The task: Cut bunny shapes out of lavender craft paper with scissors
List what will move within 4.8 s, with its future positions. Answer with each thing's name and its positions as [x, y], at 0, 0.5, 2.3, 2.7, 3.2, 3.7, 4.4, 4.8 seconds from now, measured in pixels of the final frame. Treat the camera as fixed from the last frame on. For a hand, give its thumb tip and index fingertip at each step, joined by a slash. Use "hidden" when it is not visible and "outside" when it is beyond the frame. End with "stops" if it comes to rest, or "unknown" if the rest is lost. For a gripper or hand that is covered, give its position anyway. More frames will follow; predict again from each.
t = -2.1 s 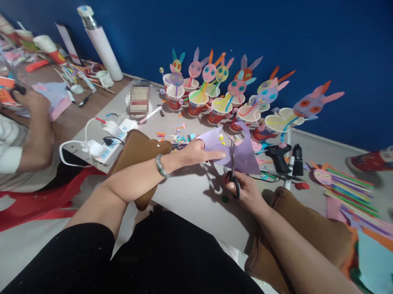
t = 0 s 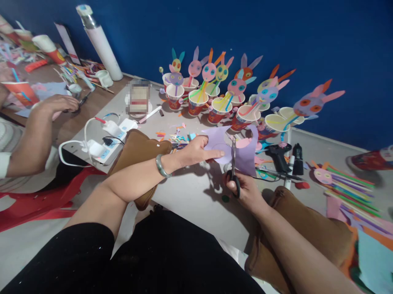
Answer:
left hand: [228, 153]/[211, 155] [228, 153]/[213, 154] [229, 157]/[215, 158] [229, 158]/[217, 159] [229, 159]/[216, 159] [231, 161]/[218, 163] [230, 159]/[218, 158] [230, 160]/[216, 159]

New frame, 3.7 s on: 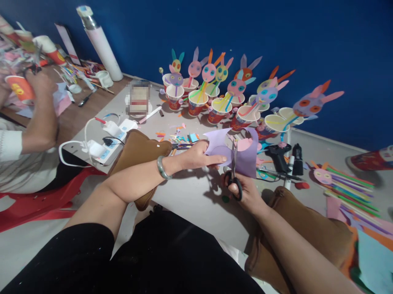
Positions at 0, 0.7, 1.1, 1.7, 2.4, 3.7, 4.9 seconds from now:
left hand: [231, 161]/[218, 163] [230, 159]/[218, 158] [230, 160]/[216, 160] [228, 159]/[217, 158] [224, 157]/[214, 160] stops
right hand: [228, 184]/[227, 187] [227, 183]/[228, 188] [226, 184]/[226, 188] [224, 183]/[229, 188] [222, 184]/[227, 188] [225, 185]/[227, 188] [220, 182]/[228, 188]

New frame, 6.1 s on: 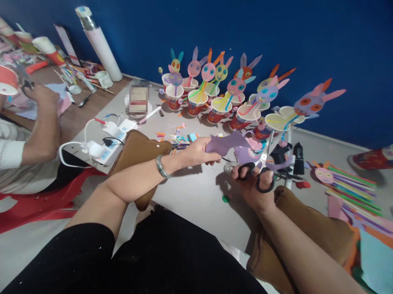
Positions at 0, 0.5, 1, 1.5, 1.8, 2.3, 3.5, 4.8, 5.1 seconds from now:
black-handled scissors: [260, 166] [234, 176] [234, 174] [232, 176] [232, 174] stops
lavender paper sheet: [248, 156] [255, 168] stops
left hand: [221, 159]/[219, 156] [227, 155]/[219, 155] [231, 155]/[222, 156] [231, 158]/[225, 163] [226, 151]/[223, 155] [225, 150]/[222, 155] [227, 158]/[220, 163] [230, 157]/[219, 161] [230, 157]/[219, 161]
right hand: [268, 171]/[243, 179] [226, 185]/[227, 187] [226, 181]/[228, 185] [225, 184]/[228, 187] stops

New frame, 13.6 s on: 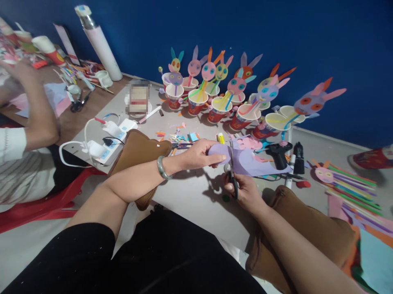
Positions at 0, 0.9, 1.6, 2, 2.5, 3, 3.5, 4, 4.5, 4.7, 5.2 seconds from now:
black-handled scissors: [233, 171] [233, 173] [232, 172] [232, 172] [232, 171] [231, 171] [231, 172] [231, 172] [235, 169] [239, 166] [238, 166]
lavender paper cutout: [219, 153] [220, 154] [218, 153] [218, 153] [217, 152] [216, 152] [216, 151] [215, 150] [215, 144] [214, 143] [209, 137]
left hand: [227, 158]/[220, 160] [228, 161]/[219, 163] [227, 160]/[219, 161] [226, 159]/[217, 161] [227, 158]/[218, 160] [226, 158]/[218, 160] [225, 157]/[218, 159] [224, 157]/[217, 159] [221, 151]/[218, 151] [221, 148]/[219, 148] [210, 145]/[207, 146]
right hand: [220, 182]/[227, 188] [222, 183]/[227, 188] [222, 184]/[227, 187] [220, 182]/[226, 186] [221, 181]/[226, 186] [221, 182]/[227, 187] [220, 183]/[227, 188] [220, 182]/[227, 188] [222, 177]/[230, 185] [226, 172]/[233, 181] [227, 170]/[233, 180]

